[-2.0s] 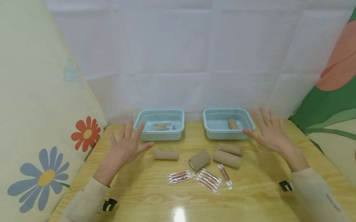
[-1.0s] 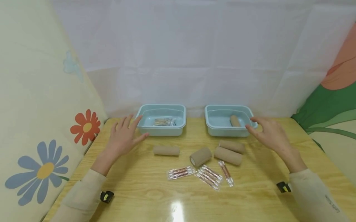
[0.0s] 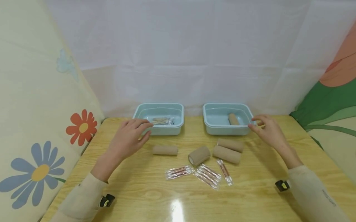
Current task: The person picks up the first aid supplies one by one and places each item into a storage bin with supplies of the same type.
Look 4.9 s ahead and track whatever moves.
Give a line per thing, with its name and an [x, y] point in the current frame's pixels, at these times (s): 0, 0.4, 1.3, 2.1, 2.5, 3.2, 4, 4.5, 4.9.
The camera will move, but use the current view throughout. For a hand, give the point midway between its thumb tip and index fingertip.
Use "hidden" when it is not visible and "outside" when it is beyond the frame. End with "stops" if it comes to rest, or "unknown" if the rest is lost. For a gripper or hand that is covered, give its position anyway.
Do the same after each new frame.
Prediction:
thin tan bandage roll: [165, 150] [165, 150] [165, 150] [165, 150] [167, 149] [168, 148] [174, 141] [187, 127] hidden
left hand: [142, 129] [147, 137] [155, 142] [160, 147] [159, 149] [158, 148] [164, 141] [176, 127] unknown

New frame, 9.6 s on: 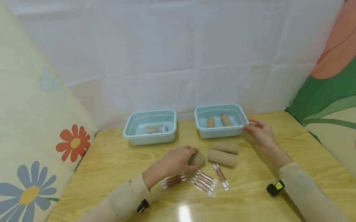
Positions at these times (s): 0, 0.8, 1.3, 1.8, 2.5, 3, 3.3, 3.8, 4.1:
short thick tan bandage roll: [195, 161] [195, 161] [196, 161] [199, 153] [209, 133] [217, 127] [221, 124] [223, 117] [221, 114]
left hand: [186, 158] [186, 159] [186, 158] [190, 149] [200, 131] [207, 125] [210, 124] [212, 115] [210, 113]

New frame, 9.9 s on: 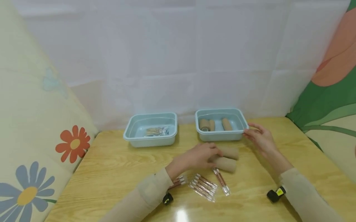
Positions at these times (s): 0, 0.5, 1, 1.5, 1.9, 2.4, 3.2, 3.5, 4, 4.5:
long thick tan bandage roll: [222, 163] [223, 164] [223, 164] [224, 163] [223, 162] [223, 163] [225, 161] [224, 158] [224, 152] [223, 145]
left hand: [207, 160] [207, 161] [208, 160] [207, 158] [208, 158] [208, 159] [207, 157] [206, 154] [206, 149] [206, 142]

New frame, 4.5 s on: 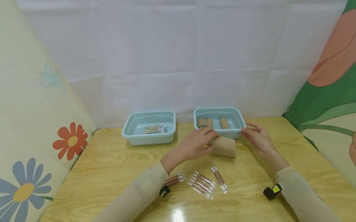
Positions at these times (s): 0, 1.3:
long thick tan bandage roll: [221, 143] [219, 128]
left hand: [204, 140] [203, 126]

